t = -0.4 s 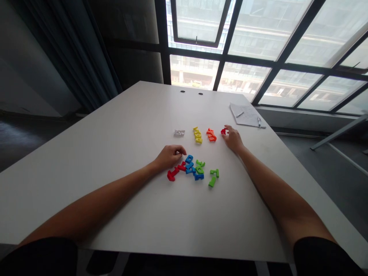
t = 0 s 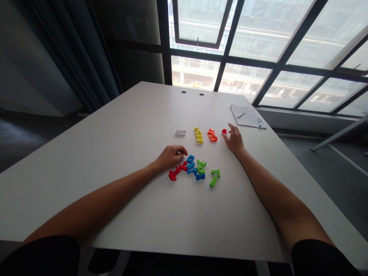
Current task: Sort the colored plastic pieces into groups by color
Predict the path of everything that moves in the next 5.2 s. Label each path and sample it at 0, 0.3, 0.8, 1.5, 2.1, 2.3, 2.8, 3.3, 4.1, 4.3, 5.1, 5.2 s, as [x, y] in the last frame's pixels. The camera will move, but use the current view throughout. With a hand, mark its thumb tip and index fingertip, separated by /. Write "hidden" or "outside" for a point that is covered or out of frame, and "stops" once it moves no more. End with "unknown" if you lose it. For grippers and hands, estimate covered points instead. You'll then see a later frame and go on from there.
red plastic piece: [183, 166] [183, 166] [183, 167] [199, 147] [226, 136] stops
red straight plastic piece: [177, 171] [177, 171] [177, 171] [177, 171] [177, 171] [177, 171] [183, 170] [188, 168] [230, 142] [231, 141] [228, 139] [228, 139]
right hand: [225, 134]/[228, 124] [207, 141]/[203, 142] [183, 171]/[179, 166] [199, 150]/[196, 138] [226, 137]/[230, 129] [226, 134]/[231, 127] [176, 181]/[172, 177] [188, 169]/[182, 168] [229, 142]/[231, 137] [230, 141]/[232, 138] [186, 176]/[182, 167] [172, 196]/[166, 180]

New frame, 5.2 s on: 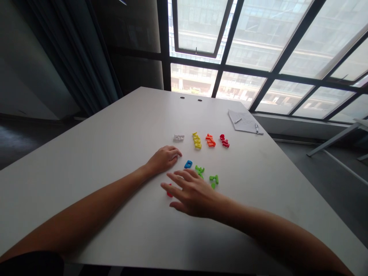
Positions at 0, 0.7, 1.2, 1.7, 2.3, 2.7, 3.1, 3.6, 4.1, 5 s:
red curved plastic piece: [170, 192] [229, 145] stops
green T-shaped plastic piece: [214, 179] [214, 179] [214, 179] [214, 179] [214, 177] [215, 176] [230, 146] [237, 140] stops
green plastic piece: [213, 185] [213, 185] [213, 185] [213, 185] [213, 185] [213, 185] [213, 185] [213, 185] [213, 185] [221, 165]
right hand: [169, 203]/[163, 186] [226, 147]/[229, 147] [228, 150]/[228, 148] [220, 155]/[217, 156] [219, 180]/[217, 177] [217, 183]/[211, 176] [232, 150]/[228, 146] [237, 142]/[237, 135] [224, 150]/[223, 148] [222, 169]/[223, 161]

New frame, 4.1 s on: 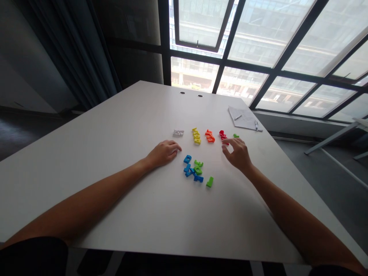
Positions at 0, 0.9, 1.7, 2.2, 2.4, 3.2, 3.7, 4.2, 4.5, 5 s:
green plastic piece: [210, 182] [220, 159] [236, 139] stops
green plastic piece: [198, 164] [198, 164] [198, 164] [198, 164] [198, 163] [238, 141] stops
green square plastic piece: [198, 170] [198, 170] [198, 170] [198, 170] [198, 170] [198, 170] [198, 170] [198, 170] [213, 151] [242, 145]
right hand: [224, 145]/[222, 143] [220, 164]/[222, 156] [237, 138]/[241, 132] [202, 167]/[197, 164] [201, 166]/[199, 164] [238, 144]/[246, 136] [211, 160]/[207, 157] [201, 175]/[196, 170] [213, 155]/[214, 143] [241, 147]/[249, 136]

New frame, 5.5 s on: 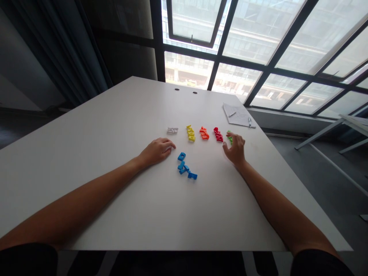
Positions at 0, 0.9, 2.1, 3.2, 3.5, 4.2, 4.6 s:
blue square plastic piece: [182, 156] [181, 158] [183, 151] [186, 150] stops
blue plastic piece: [181, 166] [182, 168] [184, 156] [188, 154] stops
blue plastic piece: [193, 176] [196, 161] [196, 154] [194, 150] [193, 150] stops
left hand: [171, 149]/[175, 149] [181, 175]/[185, 159] [185, 160]/[187, 148] [186, 158]/[189, 146] [186, 156]/[189, 146] [186, 154]/[188, 142] [186, 154]/[186, 140]
right hand: [226, 142]/[227, 134] [197, 162]/[193, 155] [197, 157]/[197, 145] [200, 156]/[197, 146] [200, 154]/[198, 145] [199, 153]/[197, 143] [199, 154]/[199, 150]

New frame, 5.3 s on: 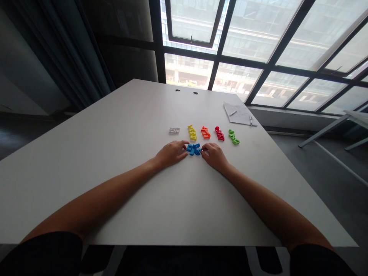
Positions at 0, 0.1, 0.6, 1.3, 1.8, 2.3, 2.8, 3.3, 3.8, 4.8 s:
left hand: [187, 153]/[190, 145] [187, 154]/[190, 145] [186, 152]/[189, 145] [186, 167]/[179, 169] [176, 189]/[183, 171] [178, 198]/[184, 167] [178, 198]/[185, 166] [178, 198]/[184, 166] [180, 182]/[185, 180] [182, 186]/[187, 188]
right hand: [202, 151]/[202, 151] [202, 151]/[203, 151] [206, 149]/[206, 149] [204, 159]/[200, 161] [197, 197]/[196, 169] [191, 203]/[191, 169] [191, 202]/[191, 168] [192, 198]/[190, 170] [209, 168]/[206, 169] [230, 147]/[228, 148]

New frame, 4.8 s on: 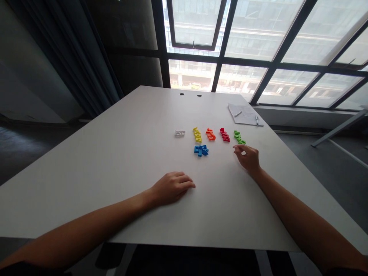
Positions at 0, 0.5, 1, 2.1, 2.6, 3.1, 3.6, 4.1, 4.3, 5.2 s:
red round plastic piece: [222, 130] [222, 130] [221, 130] [189, 155] [189, 154] hidden hidden hidden hidden hidden
green T-shaped plastic piece: [236, 133] [236, 133] [227, 133] hidden hidden hidden hidden hidden hidden hidden
green square plastic piece: [242, 143] [242, 143] [232, 142] [201, 171] [201, 171] [193, 162] hidden hidden hidden hidden
blue square plastic piece: [197, 149] [197, 149] [197, 149] [180, 167] hidden hidden hidden hidden hidden hidden
blue plastic piece: [200, 153] [200, 153] [200, 153] [187, 173] hidden hidden hidden hidden hidden hidden
blue plastic piece: [204, 149] [204, 149] [204, 149] [186, 162] hidden hidden hidden hidden hidden hidden
white plastic pieces: [179, 133] [179, 133] hidden hidden [167, 154] [164, 151] [151, 152] [151, 152] [151, 152] hidden
yellow plastic pieces: [197, 135] [197, 135] [197, 135] [179, 153] [179, 151] [171, 147] [157, 147] [157, 147] [157, 147] hidden
orange plastic pieces: [210, 135] [210, 135] [210, 135] [184, 145] [178, 140] [178, 140] [178, 140] [178, 140] [178, 140] [176, 145]
left hand: [189, 187]/[194, 189] [168, 132]/[168, 130] [193, 125]/[194, 125] [179, 142]/[182, 144] [193, 176]/[198, 165] [191, 167]/[195, 162] [193, 163]/[196, 151] [188, 156]/[191, 157] [187, 155]/[194, 154] [163, 141]/[168, 137]
right hand: [235, 147]/[233, 149] [243, 126]/[241, 128] [227, 126]/[223, 127] [191, 138]/[186, 138] [200, 145]/[197, 139] [207, 159]/[202, 156] [208, 159]/[203, 150] [207, 160]/[200, 153] [205, 160]/[199, 158] [205, 161]/[200, 160]

